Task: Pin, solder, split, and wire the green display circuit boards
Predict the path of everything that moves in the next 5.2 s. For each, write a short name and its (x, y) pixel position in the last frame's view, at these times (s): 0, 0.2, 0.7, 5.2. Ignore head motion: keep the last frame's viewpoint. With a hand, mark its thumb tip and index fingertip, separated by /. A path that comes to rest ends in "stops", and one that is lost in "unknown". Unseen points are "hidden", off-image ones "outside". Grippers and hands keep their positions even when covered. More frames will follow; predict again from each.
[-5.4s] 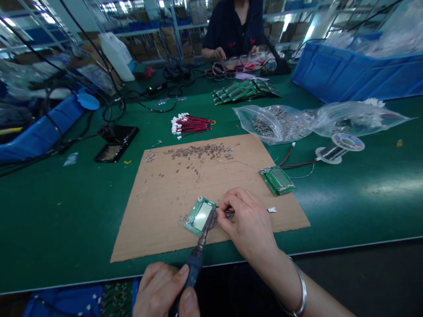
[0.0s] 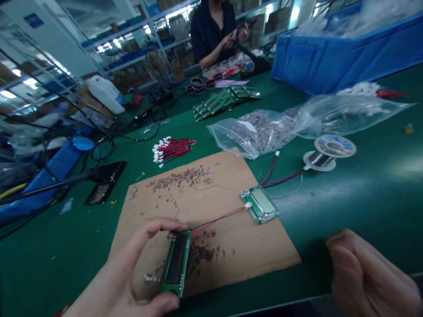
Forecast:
green display circuit board: (176, 262) (248, 234) (267, 204) hidden
red and black wire with white connector: (220, 217) (301, 140) hidden hidden
left hand: (173, 288)/(175, 225) (265, 287)/(237, 197) (288, 230)/(269, 198) (151, 195)/(157, 199)
right hand: (334, 250)/(333, 272) (330, 242)/(335, 266) (327, 242)/(327, 255) unknown

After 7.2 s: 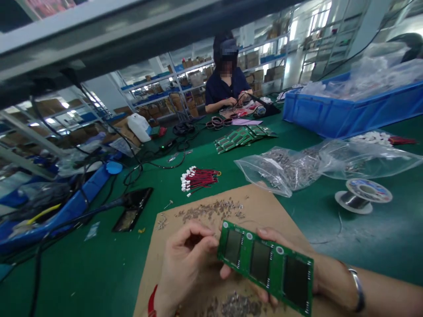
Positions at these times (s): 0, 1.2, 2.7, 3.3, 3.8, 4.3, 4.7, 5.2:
green three-display circuit panel: (263, 264) (261, 272) hidden (263, 260) (259, 264) (259, 265) (258, 265) (258, 268)
small metal pin: hidden (221, 239) hidden (225, 225) stops
left hand: (215, 233)/(212, 235) (217, 241)/(219, 240) (253, 193)/(252, 195) (229, 244)/(226, 243) (238, 253)/(244, 252) (240, 249)/(243, 250) (239, 247)/(243, 248) (237, 245)/(241, 249)
right hand: (251, 221)/(229, 272) (251, 236)/(228, 274) unknown

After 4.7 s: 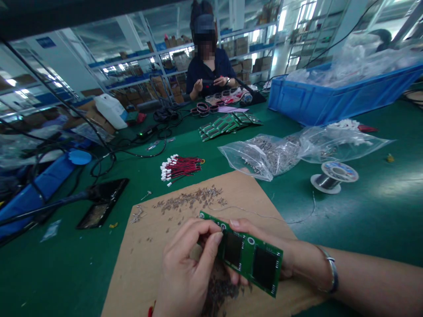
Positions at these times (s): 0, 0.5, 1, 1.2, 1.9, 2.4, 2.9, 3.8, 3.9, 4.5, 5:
green three-display circuit panel: (237, 249) (236, 253) (236, 251) (236, 253) (240, 269) (241, 267) (242, 264) (237, 241) (241, 245) stops
small metal pin: (202, 216) (202, 215) (203, 214) (203, 215) (195, 241) (196, 238) (198, 234) hidden hidden hidden hidden
small metal pin: (222, 229) (222, 230) (221, 230) (221, 230) (224, 256) (223, 251) (224, 247) (224, 217) hidden hidden hidden
small metal pin: hidden hidden hidden hidden hidden hidden hidden (238, 233) (245, 240) stops
left hand: (218, 234)/(222, 235) (215, 232)/(219, 236) (216, 234)/(220, 237) (216, 234)/(221, 237) (208, 200)/(212, 200) (207, 191)/(208, 189) (206, 191)/(203, 193) (224, 230)/(229, 235) (230, 236)/(238, 240) (232, 240)/(239, 244) (232, 239)/(240, 244)
right hand: (226, 216)/(229, 269) (227, 222)/(205, 244) (227, 222)/(206, 242) (227, 225)/(204, 230) (233, 252)/(197, 250) (232, 248)/(197, 247) (236, 240)/(198, 242) (229, 207)/(219, 248) (228, 210)/(217, 244) (228, 214)/(211, 240) unknown

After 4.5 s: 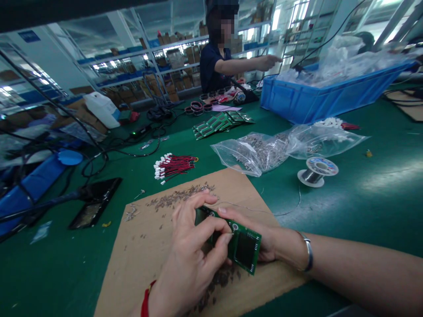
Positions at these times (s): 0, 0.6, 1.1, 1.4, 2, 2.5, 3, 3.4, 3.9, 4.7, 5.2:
blue soldering iron: (58, 200) (58, 200) (58, 200) (58, 200) (58, 200) (58, 200) (58, 200) (58, 200) (58, 200) (58, 200) (37, 205)
green three-display circuit panel: (227, 237) (227, 237) (227, 237) (227, 237) (227, 237) (227, 238) (228, 238) (228, 238) (222, 230) (208, 249) (208, 249)
strand of solder wire: (264, 212) (264, 212) (264, 212) (264, 212) (264, 212) (264, 212) (264, 212) (264, 212) (264, 212) (264, 212) (270, 223)
left hand: (220, 231)/(226, 235) (220, 231)/(227, 235) (221, 232)/(226, 238) (221, 232)/(226, 237) (222, 232)/(228, 238) (220, 230)/(224, 237) (222, 230)/(225, 238) (221, 231)/(224, 238) (172, 206)/(169, 205) (73, 228)/(71, 225) (41, 199)/(42, 201)

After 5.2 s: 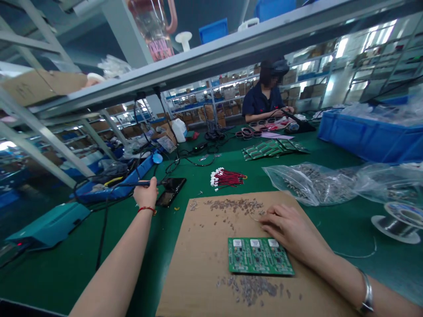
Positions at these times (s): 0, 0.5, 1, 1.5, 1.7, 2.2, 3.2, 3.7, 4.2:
blue soldering iron: (145, 183) (134, 225) (139, 230) (224, 294) (257, 287) (250, 260) (306, 267) (264, 259) (289, 271)
strand of solder wire: (330, 251) (257, 222) (271, 213) (266, 305) outside (326, 236) (357, 236) (312, 219) (348, 227)
left hand: (154, 180)/(152, 181) (146, 214)/(146, 213) (157, 223)/(155, 215) outside outside (272, 299)/(278, 295) (313, 295)/(327, 295) (272, 291)/(280, 291) (298, 305)/(312, 308)
right hand: (265, 225)/(260, 223) (265, 225)/(263, 222) (275, 217)/(272, 216) outside outside (368, 196)/(363, 193) (399, 188)/(407, 185) outside/(408, 215) outside

